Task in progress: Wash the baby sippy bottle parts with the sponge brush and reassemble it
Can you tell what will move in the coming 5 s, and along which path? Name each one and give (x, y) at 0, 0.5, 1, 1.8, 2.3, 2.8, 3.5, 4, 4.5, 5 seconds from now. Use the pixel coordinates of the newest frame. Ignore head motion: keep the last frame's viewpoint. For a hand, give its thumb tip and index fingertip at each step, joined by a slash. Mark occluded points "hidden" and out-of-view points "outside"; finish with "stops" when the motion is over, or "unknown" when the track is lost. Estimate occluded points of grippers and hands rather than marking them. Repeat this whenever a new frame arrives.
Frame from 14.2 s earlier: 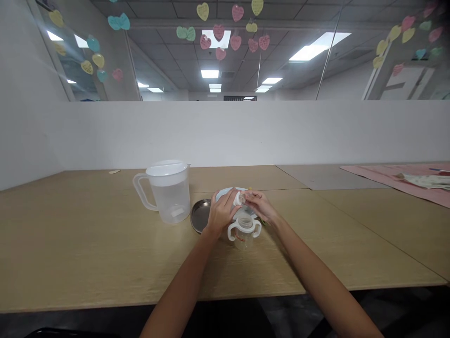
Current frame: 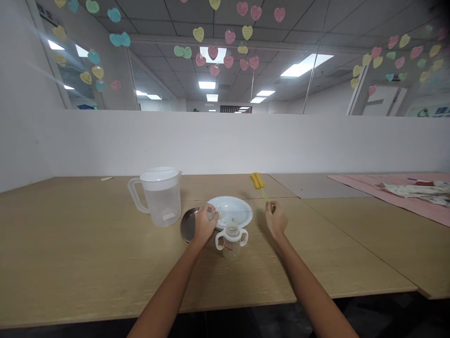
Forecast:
yellow sponge brush with green handle: (262, 191) (236, 207) (238, 204) (233, 212) (240, 203) (240, 209) (238, 210) (238, 209) (247, 199) (237, 206)
straw with white weighted ball: (212, 212) (210, 209) (210, 201) (206, 198) (193, 201) (191, 212) (187, 227) stops
clear plastic bottle cap: (220, 211) (220, 211) (220, 211) (220, 211) (220, 211) (220, 211) (215, 216) (213, 213) (207, 210) (212, 210)
left hand: (215, 213)/(215, 212) (216, 211)/(215, 207) (216, 205)/(205, 196) (211, 202)/(209, 197) (196, 204)/(190, 198) (194, 219)/(196, 212) (214, 213)/(213, 215) (216, 210)/(215, 217) (212, 207)/(206, 208) (217, 212)/(214, 201)
right hand: (269, 204)/(268, 206) (251, 215)/(252, 221) (251, 213)/(253, 217) (253, 209)/(256, 220) (255, 205)/(259, 214) (251, 208)/(254, 212) (254, 203)/(252, 206) (259, 201)/(256, 203) (271, 197)/(267, 202) (258, 201)/(255, 202)

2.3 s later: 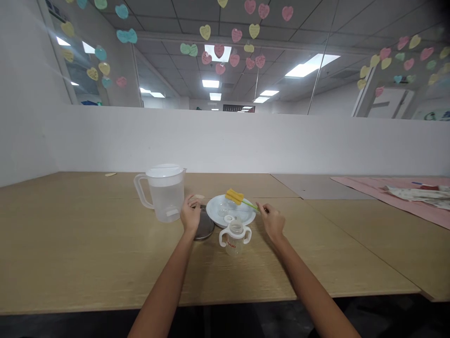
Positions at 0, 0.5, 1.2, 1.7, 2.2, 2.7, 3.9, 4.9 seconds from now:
straw with white weighted ball: (198, 198) (195, 209) (191, 223) stops
clear plastic bottle cap: (224, 209) (224, 209) (218, 213) (217, 210) (211, 207) (217, 207) (225, 206) (215, 204)
left hand: (199, 202)/(194, 195) (197, 216)/(199, 209) (217, 211)/(216, 213) (219, 208)/(218, 215) (216, 205)/(210, 205) (220, 210)/(218, 199) (227, 214)/(226, 200) (219, 206)/(215, 195)
right hand: (259, 204)/(261, 213) (254, 206)/(257, 211) (257, 202)/(255, 205) (262, 200)/(260, 202) (274, 196)/(270, 201) (262, 200)/(259, 201) (259, 200)/(259, 206) (262, 198)/(260, 206)

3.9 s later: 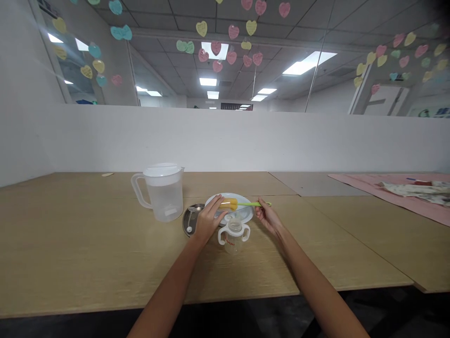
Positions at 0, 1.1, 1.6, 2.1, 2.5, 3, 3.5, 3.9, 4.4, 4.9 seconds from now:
yellow sponge brush with green handle: (243, 204) (242, 202) (252, 197) (259, 205) (256, 206) stops
clear plastic bottle cap: (223, 205) (213, 202) (197, 204) (200, 210) stops
left hand: (226, 213)/(224, 198) (217, 204)/(213, 194) (199, 205)/(191, 196) (201, 215)/(203, 204) (202, 213)/(203, 201) (232, 220)/(233, 220) (237, 222)/(237, 221) (237, 218)/(237, 219) (230, 215)/(233, 215) (220, 212)/(228, 205)
right hand: (257, 198)/(258, 204) (260, 196)/(258, 204) (271, 195)/(270, 203) (282, 196)/(274, 204) (278, 195)/(269, 204) stops

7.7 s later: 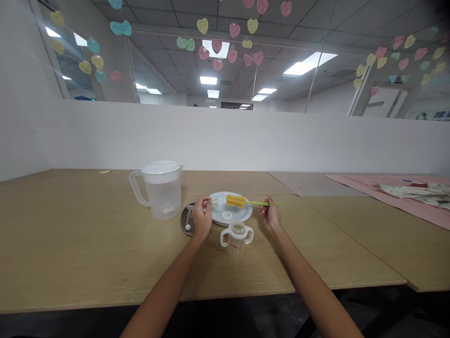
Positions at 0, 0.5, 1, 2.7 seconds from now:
yellow sponge brush with green handle: (250, 202) (249, 207) (241, 211) hidden
clear silicone bottle nipple: (214, 201) (202, 205) hidden hidden
white bottle screw ring: (226, 215) (226, 215) (226, 215) (217, 208)
left hand: (209, 202)/(212, 200) (201, 203)/(205, 204) (199, 207)/(204, 209) (221, 210)/(218, 207)
right hand: (269, 194)/(265, 203) (262, 197)/(257, 206) (255, 197)/(250, 207) unknown

